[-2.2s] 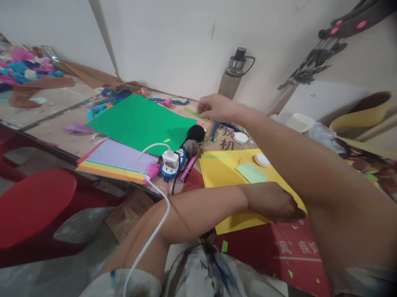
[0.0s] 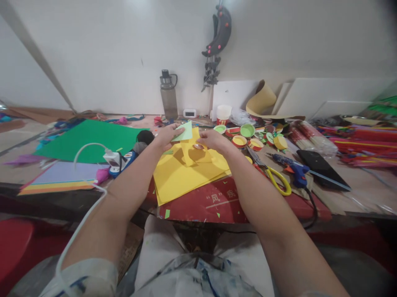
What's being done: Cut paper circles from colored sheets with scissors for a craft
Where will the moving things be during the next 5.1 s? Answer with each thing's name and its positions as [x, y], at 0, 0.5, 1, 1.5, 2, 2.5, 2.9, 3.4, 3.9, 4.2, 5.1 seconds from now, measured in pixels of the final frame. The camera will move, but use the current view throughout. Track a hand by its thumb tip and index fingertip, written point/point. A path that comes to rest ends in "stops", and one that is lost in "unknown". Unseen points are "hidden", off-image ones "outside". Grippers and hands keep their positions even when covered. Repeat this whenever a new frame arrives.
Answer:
yellow paper scrap with circular cutouts: [193, 144] [206, 128] [191, 136] [197, 147] [202, 160] [201, 148] [196, 136] [196, 130] [199, 126] [200, 129] [197, 130]
small light green paper piece: [184, 132] [191, 174] stops
red cut paper cup with yellow lining: [239, 142] [239, 142] [239, 142] [239, 142] [230, 134] [221, 126] [186, 127] [184, 130] [184, 133] [187, 134] [188, 135]
left hand: [187, 129]/[183, 128] [196, 143]/[194, 146] [190, 128]/[185, 131] [194, 137]/[188, 136] [197, 150]/[195, 145] [193, 138]/[189, 136] [188, 127]/[189, 126] [192, 124]/[192, 125] [188, 126]/[188, 123] [190, 126]/[190, 125] [192, 128]/[190, 126]
right hand: [199, 141]/[200, 145] [218, 123]/[213, 128] [202, 130]/[199, 136] [216, 127]/[213, 127] [224, 138]/[228, 136] [224, 127]/[222, 123] [198, 133]/[193, 132] [196, 132]/[192, 135] [201, 119]/[206, 116] [199, 126]/[203, 122] [192, 134]/[195, 129]

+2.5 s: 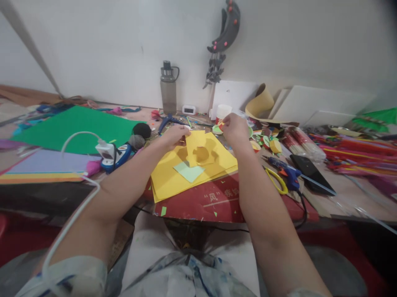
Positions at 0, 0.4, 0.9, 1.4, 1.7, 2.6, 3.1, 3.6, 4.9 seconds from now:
yellow paper scrap with circular cutouts: [198, 146] [192, 133] [193, 126] [196, 123] [198, 127] [195, 127] [193, 125] stops
red cut paper cup with yellow lining: [221, 125] [188, 123] [185, 125] [185, 129] [188, 130] [189, 131] [189, 129] [190, 129] [191, 126]
left hand: [192, 135]/[189, 133] [188, 123]/[189, 122] [193, 121]/[193, 121] [188, 122]/[189, 119] [190, 122]/[190, 121] [192, 125]/[190, 122] stops
right hand: [223, 126]/[221, 122] [198, 130]/[193, 129] [196, 129]/[191, 131] [202, 116]/[207, 114] [199, 123]/[203, 119] [192, 130]/[195, 126] [195, 126]/[196, 125] [195, 124]/[197, 125] [197, 124]/[198, 123]

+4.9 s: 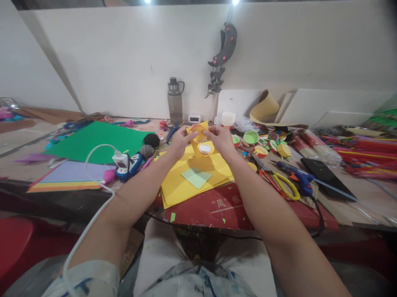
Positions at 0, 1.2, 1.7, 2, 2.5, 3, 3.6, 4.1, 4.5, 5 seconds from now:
yellow paper scrap with circular cutouts: [200, 131] [202, 139] [213, 131] [212, 135] [205, 150] [204, 145] [205, 141] [204, 134] [201, 129] [203, 127]
red cut paper cup with yellow lining: [197, 134] [198, 136] [195, 140] [194, 138] [197, 144] [198, 144] [197, 141] [193, 136] [194, 133] [197, 132]
left hand: [200, 133]/[195, 130] [197, 136]/[197, 133] [195, 139]/[197, 134] [195, 136]/[195, 132] [198, 140]/[197, 139] [200, 141]/[197, 140] [198, 137]/[199, 135] [192, 133]/[191, 131] [191, 131]/[191, 127] [200, 134]/[196, 126]

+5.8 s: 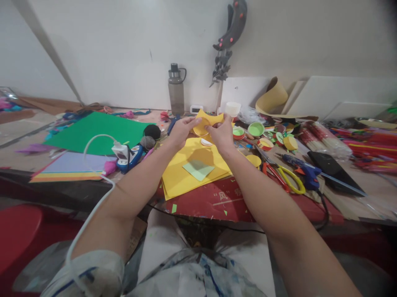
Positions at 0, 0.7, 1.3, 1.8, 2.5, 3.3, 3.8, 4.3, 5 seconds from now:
yellow paper scrap with circular cutouts: [208, 119] [208, 121] [207, 121] [207, 121] [206, 119] [200, 118] stops
red cut paper cup with yellow lining: [201, 128] [201, 130] [199, 130] [199, 131] [197, 129] [191, 126] stops
red pen: hidden hidden hidden hidden hidden hidden hidden [252, 113] [211, 117]
left hand: [204, 117]/[203, 121] [204, 120]/[204, 124] [206, 122]/[205, 125] [204, 118]/[204, 124] [201, 118]/[201, 122] [193, 114]/[192, 119] [193, 113]/[192, 118] [193, 113]/[192, 118] [196, 115]/[195, 119]
right hand: [206, 127]/[217, 114] [205, 129]/[215, 116] [203, 128]/[214, 113] [203, 128]/[213, 112] [199, 124]/[214, 107] [242, 129]/[243, 127] [248, 138]/[248, 135] [248, 126]/[250, 115] [213, 110]/[213, 110]

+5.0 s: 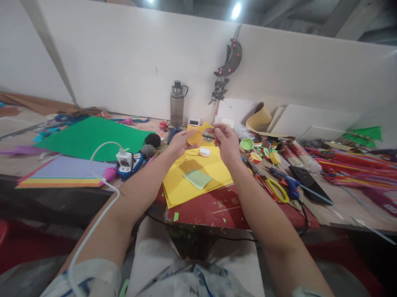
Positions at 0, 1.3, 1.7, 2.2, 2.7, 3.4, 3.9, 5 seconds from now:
yellow paper scrap with circular cutouts: [201, 129] [211, 129] [211, 129] [212, 126] [212, 125] [212, 122] [211, 119] [208, 119]
red cut paper cup with yellow lining: [194, 138] [203, 139] [203, 140] [202, 138] [201, 137] [201, 136] [200, 134] [198, 132]
red pen: [212, 132] [224, 146] stops
left hand: [197, 128]/[196, 132] [208, 132]/[206, 135] [208, 132]/[206, 135] [207, 130]/[206, 133] [204, 129]/[204, 132] [202, 126]/[201, 131] [200, 124]/[200, 129] [197, 122]/[197, 128]
right hand: [215, 126]/[214, 125] [214, 138]/[212, 139] [213, 139]/[212, 139] [215, 138]/[214, 138] stops

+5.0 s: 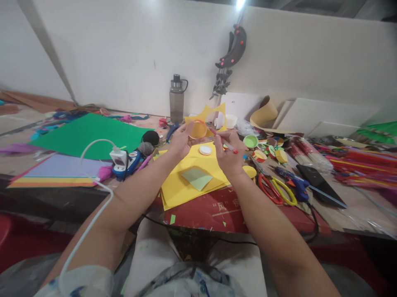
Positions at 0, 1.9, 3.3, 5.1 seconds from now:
yellow paper scrap with circular cutouts: [208, 115] [213, 132] [212, 119] [207, 133]
red cut paper cup with yellow lining: [197, 129] [203, 137] [200, 130] [201, 147]
red pen: [226, 144] [215, 153] [221, 144] [222, 145]
left hand: [196, 118]/[197, 124] [207, 141]/[207, 142] [198, 118]/[200, 125] [206, 143]/[207, 144]
right hand: [217, 135]/[216, 137] [204, 145]/[202, 145] [205, 134]/[211, 138] [207, 147]/[205, 143]

